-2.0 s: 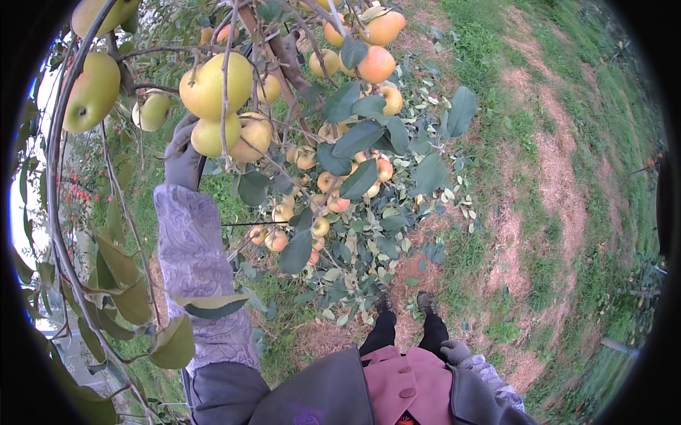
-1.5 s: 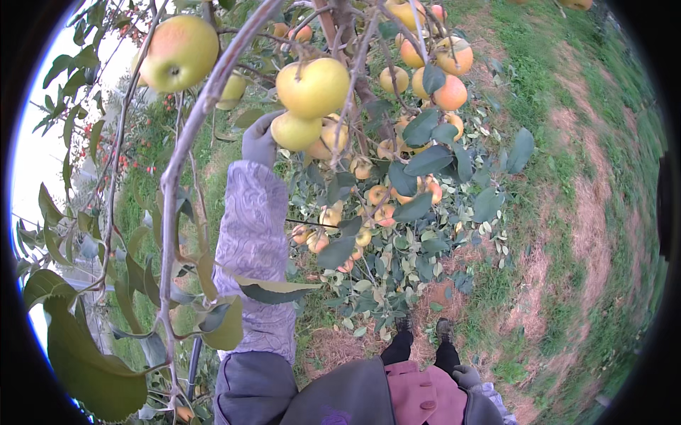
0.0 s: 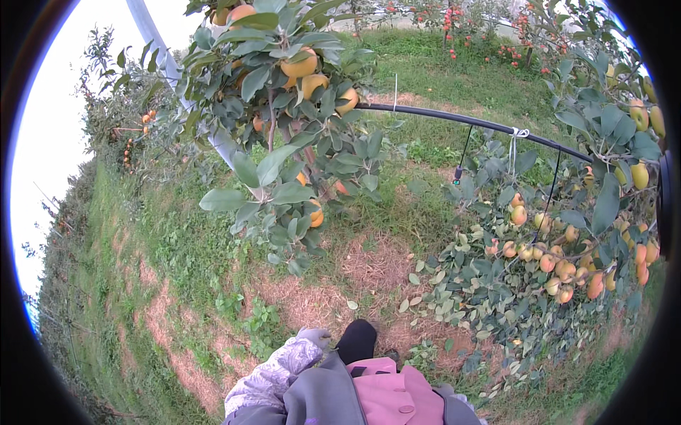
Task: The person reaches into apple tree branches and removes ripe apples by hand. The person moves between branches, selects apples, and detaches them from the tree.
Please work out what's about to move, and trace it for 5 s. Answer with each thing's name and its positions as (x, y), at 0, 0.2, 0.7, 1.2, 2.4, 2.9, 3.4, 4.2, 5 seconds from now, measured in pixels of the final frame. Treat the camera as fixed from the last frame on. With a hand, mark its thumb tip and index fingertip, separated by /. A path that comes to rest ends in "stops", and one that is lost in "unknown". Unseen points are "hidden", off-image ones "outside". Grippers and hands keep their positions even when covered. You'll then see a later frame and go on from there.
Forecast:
left hand: (324, 340)/(326, 335) (316, 328)/(325, 321) (278, 231)/(275, 221) (299, 175)/(295, 169) (293, 189)/(292, 189) (299, 182)/(302, 182) (297, 217)/(296, 206) (297, 206)/(298, 204) (307, 207)/(310, 200)
right hand: (425, 389)/(426, 389) (429, 372)/(429, 367) (365, 296)/(367, 291) (297, 184)/(310, 162) (307, 176)/(313, 170) (300, 194)/(300, 184) (331, 181)/(335, 169) (315, 190)/(311, 189) (310, 169)/(310, 167)

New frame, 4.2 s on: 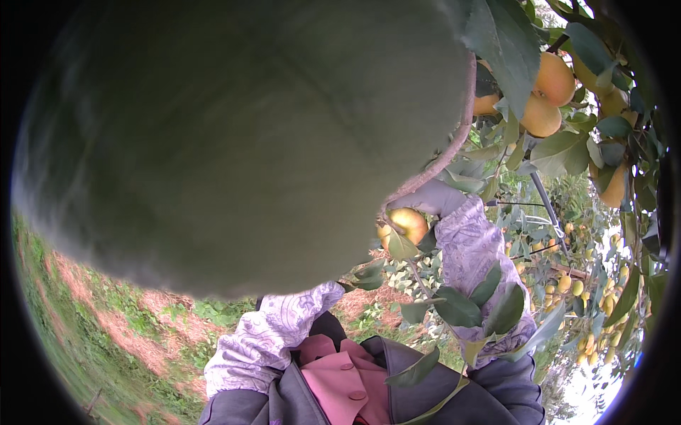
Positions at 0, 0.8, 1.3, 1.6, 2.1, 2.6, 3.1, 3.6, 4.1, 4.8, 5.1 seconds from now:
green apple leaf: hidden (363, 215) (363, 215) (363, 215) (363, 215) (312, 190) (269, 169) hidden hidden hidden hidden
pale green apple leaf: (401, 245) (401, 245) (401, 245) (401, 245) (401, 245) (414, 249) hidden hidden hidden hidden hidden
left hand: (351, 224)/(350, 217) (381, 243)/(384, 231) (367, 252)/(376, 249) (391, 236)/(393, 217) (413, 283)/(413, 273) (399, 250)/(411, 228) (284, 185)/(285, 180) (300, 210)/(300, 175) (319, 208)/(321, 165) (322, 189)/(324, 180) (305, 209)/(309, 190)
right hand: (388, 207)/(373, 194) (427, 205)/(415, 188) (429, 203)/(418, 193) (412, 206)/(400, 197) (439, 220)/(429, 196) (427, 261)/(425, 250) (421, 255)/(423, 246) (421, 279)/(439, 245) (387, 205)/(391, 193) (315, 322)/(317, 317) (308, 323)/(312, 314)

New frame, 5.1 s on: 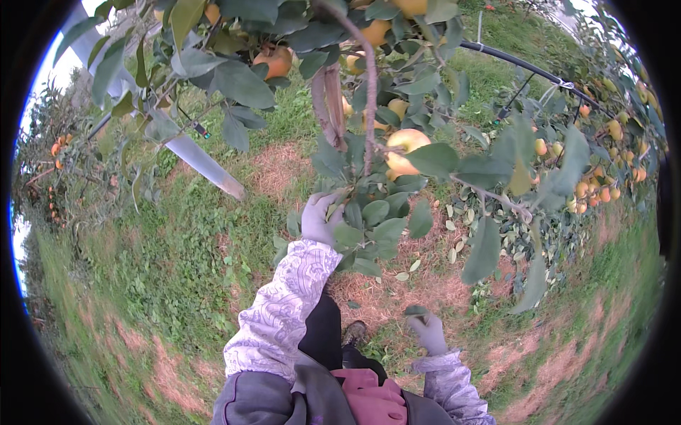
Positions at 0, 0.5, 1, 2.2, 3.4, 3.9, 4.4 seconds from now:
left hand: (345, 208)/(338, 189) (377, 176)/(379, 180) (387, 183)/(391, 182) (398, 176)/(400, 182) (370, 204)/(374, 198) (376, 187)/(380, 184) (380, 190)/(380, 188)
right hand: (410, 320)/(411, 310) (384, 250)/(388, 233) (392, 245)/(397, 231) (380, 230)/(364, 209) (382, 218)/(384, 209) (380, 216)/(390, 204) (383, 222)/(376, 212)

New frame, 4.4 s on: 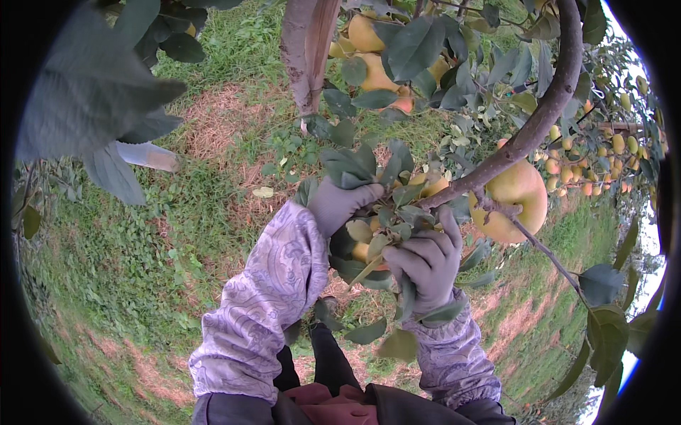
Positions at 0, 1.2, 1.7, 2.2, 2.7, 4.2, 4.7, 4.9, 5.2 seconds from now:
light green apple leaf: hidden hidden hidden hidden hidden (446, 288) (442, 320) (442, 325) hidden
bunch of green apple leaves: hidden hidden hidden hidden hidden hidden (421, 307) (416, 305) (408, 278)
left hand: (375, 190)/(372, 183) (367, 219)/(376, 200) (367, 219)/(368, 206) (382, 237)/(372, 211) (370, 229)/(368, 232) (394, 272)/(397, 247) (399, 281)/(400, 276) (396, 285)/(394, 278) (385, 280)/(387, 258)
right hand: (391, 257)/(388, 252) (390, 275)/(389, 274) (402, 258)/(408, 231) (403, 210)/(401, 206) (399, 251)/(409, 226) (413, 276)/(414, 268) (422, 315)/(419, 306) (424, 317)/(424, 305) (401, 288)/(409, 267)

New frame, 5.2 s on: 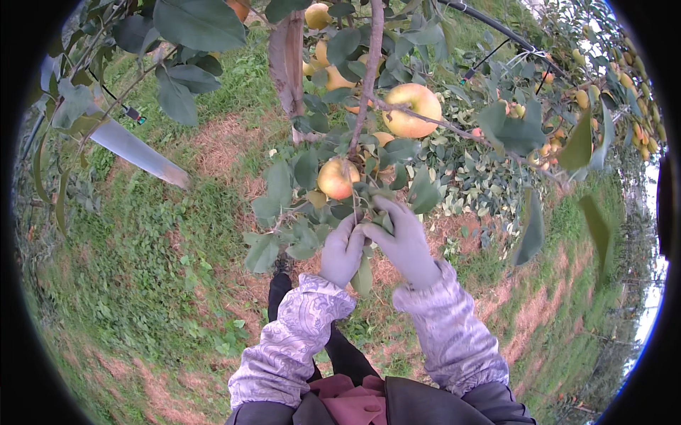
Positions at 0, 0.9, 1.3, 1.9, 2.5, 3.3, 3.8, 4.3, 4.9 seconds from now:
bunch of green apple leaves: (381, 221) (378, 217) (362, 252) hidden hidden hidden hidden hidden hidden
small yellow-green leaf: hidden hidden hidden hidden hidden hidden hidden (383, 189) (365, 168)
left hand: (362, 227)/(363, 211) (366, 231)/(366, 232) (345, 255)/(341, 235) (363, 147)/(367, 139) (356, 149)/(363, 145) (351, 121)/(360, 128) (355, 155)/(356, 149) (366, 148)/(370, 148) (347, 160)/(352, 158)
right hand: (374, 225)/(379, 209) (363, 218)/(364, 216) (360, 271)/(368, 266) (372, 165)/(373, 148) (393, 204)/(401, 188) (412, 205)/(415, 190) (368, 185)/(377, 158) (378, 199)/(380, 197) (359, 181)/(368, 170)

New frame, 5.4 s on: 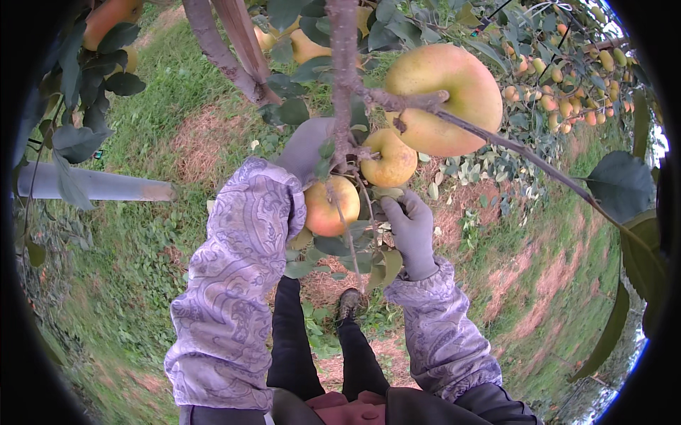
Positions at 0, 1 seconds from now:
left hand: (350, 139)/(358, 143) (337, 164)/(345, 156)
right hand: (383, 200)/(381, 196) (360, 200)/(350, 205)

